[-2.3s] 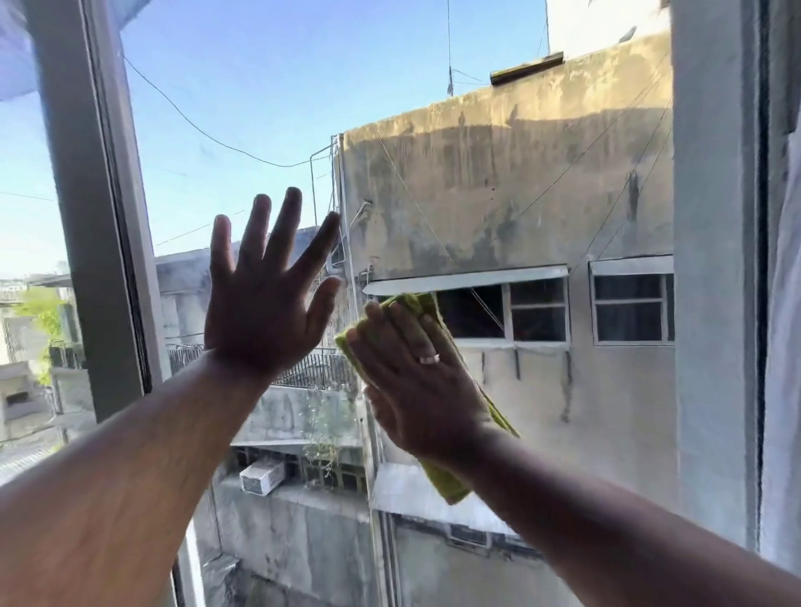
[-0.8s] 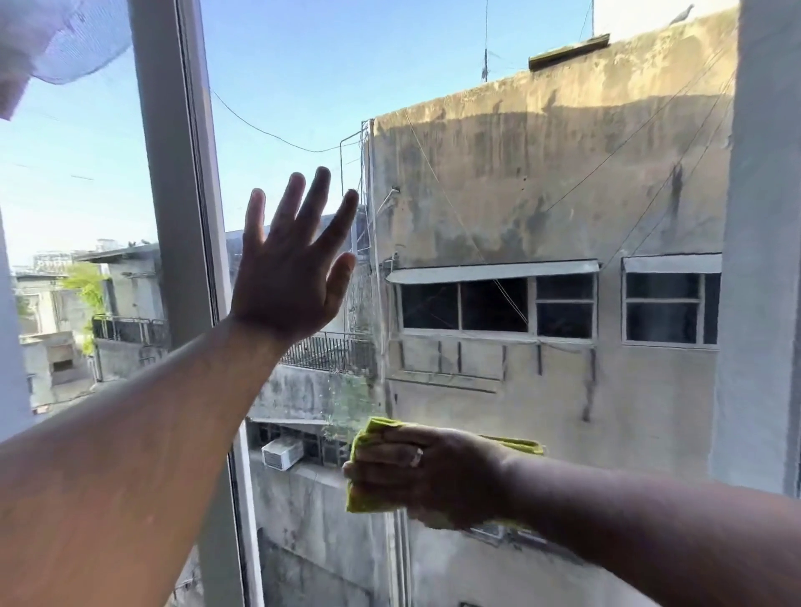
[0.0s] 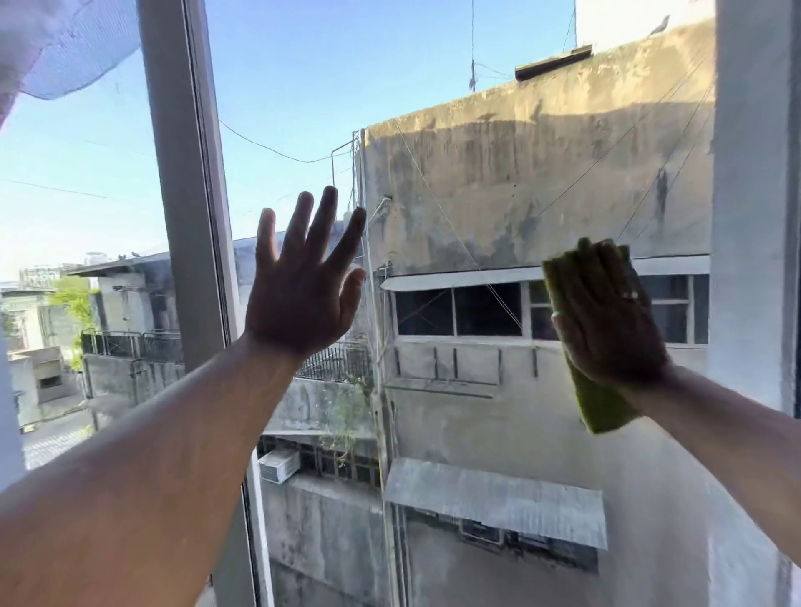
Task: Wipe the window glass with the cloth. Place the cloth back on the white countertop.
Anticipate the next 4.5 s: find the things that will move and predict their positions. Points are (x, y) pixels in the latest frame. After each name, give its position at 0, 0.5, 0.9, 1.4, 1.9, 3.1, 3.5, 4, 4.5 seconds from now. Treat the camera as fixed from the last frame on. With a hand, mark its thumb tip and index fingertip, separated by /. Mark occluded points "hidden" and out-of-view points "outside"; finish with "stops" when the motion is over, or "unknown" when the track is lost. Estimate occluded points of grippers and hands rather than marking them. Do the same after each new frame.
folded green cloth: (601, 333) (545, 364) (478, 390) (409, 464) (398, 499) (399, 465) (401, 457) (404, 536) outside
left hand: (357, 266)/(350, 211) (354, 267)/(350, 209) (353, 267)/(348, 211) (352, 265)/(350, 212) (354, 266)/(351, 212) (352, 270)/(346, 216) (371, 471)/(348, 393) (337, 524)/(315, 498) outside
right hand: (561, 303)/(562, 253) (510, 338)/(511, 285) (436, 387)/(402, 353) (387, 474)/(331, 451) (376, 510)/(315, 472) (393, 505)/(329, 474) (403, 480)/(416, 396) (459, 568)/(468, 542) outside

